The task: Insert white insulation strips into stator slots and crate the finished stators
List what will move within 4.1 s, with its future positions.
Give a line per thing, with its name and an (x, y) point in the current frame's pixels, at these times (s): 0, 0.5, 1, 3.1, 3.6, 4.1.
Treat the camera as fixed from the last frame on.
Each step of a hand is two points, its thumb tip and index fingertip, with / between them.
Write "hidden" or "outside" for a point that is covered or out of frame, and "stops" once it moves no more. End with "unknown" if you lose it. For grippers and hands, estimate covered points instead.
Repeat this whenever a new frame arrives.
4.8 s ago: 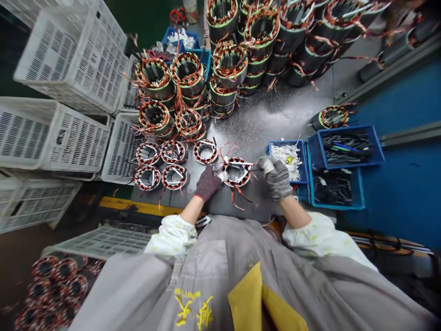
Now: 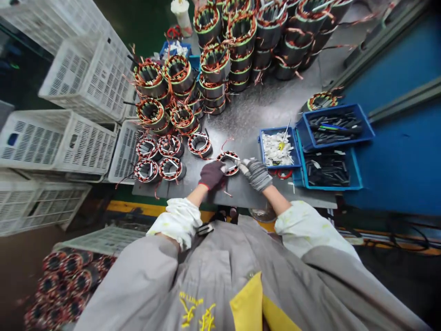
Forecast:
small copper-wound stator: (229, 163) (229, 165) (227, 164) (192, 163) stops
green and black marker pen: (333, 129) (333, 129) (333, 129) (333, 129) (333, 129) (297, 133)
left hand: (224, 167)/(224, 169) (220, 171)/(216, 170) (215, 156)/(214, 148) (267, 158)/(272, 149) (280, 142)/(278, 141) (266, 151)/(263, 133)

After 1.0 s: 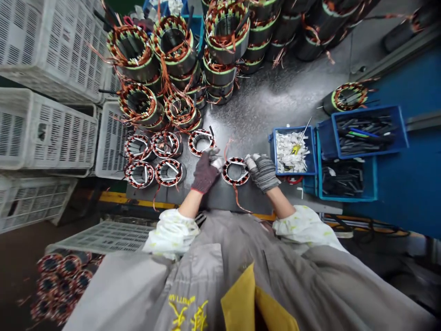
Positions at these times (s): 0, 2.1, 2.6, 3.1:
small copper-wound stator: (236, 172) (195, 168) stops
green and black marker pen: (358, 135) (358, 135) (358, 135) (330, 147)
left hand: (221, 160)/(219, 150) (283, 168)/(288, 157) (297, 148)/(294, 145) (290, 168)/(286, 143)
right hand: (243, 158)/(242, 160) (299, 148)/(281, 155) (364, 142)/(355, 143) (348, 155)/(323, 162)

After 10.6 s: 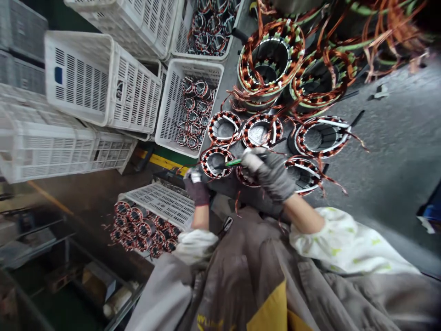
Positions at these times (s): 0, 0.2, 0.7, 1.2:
green and black marker pen: (238, 162) (269, 182) (363, 246) (385, 270)
right hand: (240, 157)/(242, 159) (278, 166)/(283, 178) (398, 242)/(381, 233) (418, 264)/(387, 255)

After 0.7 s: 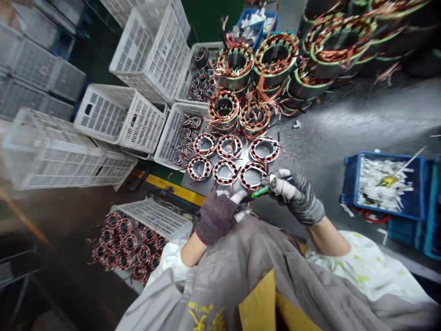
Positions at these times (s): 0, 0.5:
green and black marker pen: (262, 191) (282, 211)
left hand: (243, 210)/(242, 191) (270, 204)/(267, 219)
right hand: (268, 182)/(272, 185) (289, 199)/(287, 205)

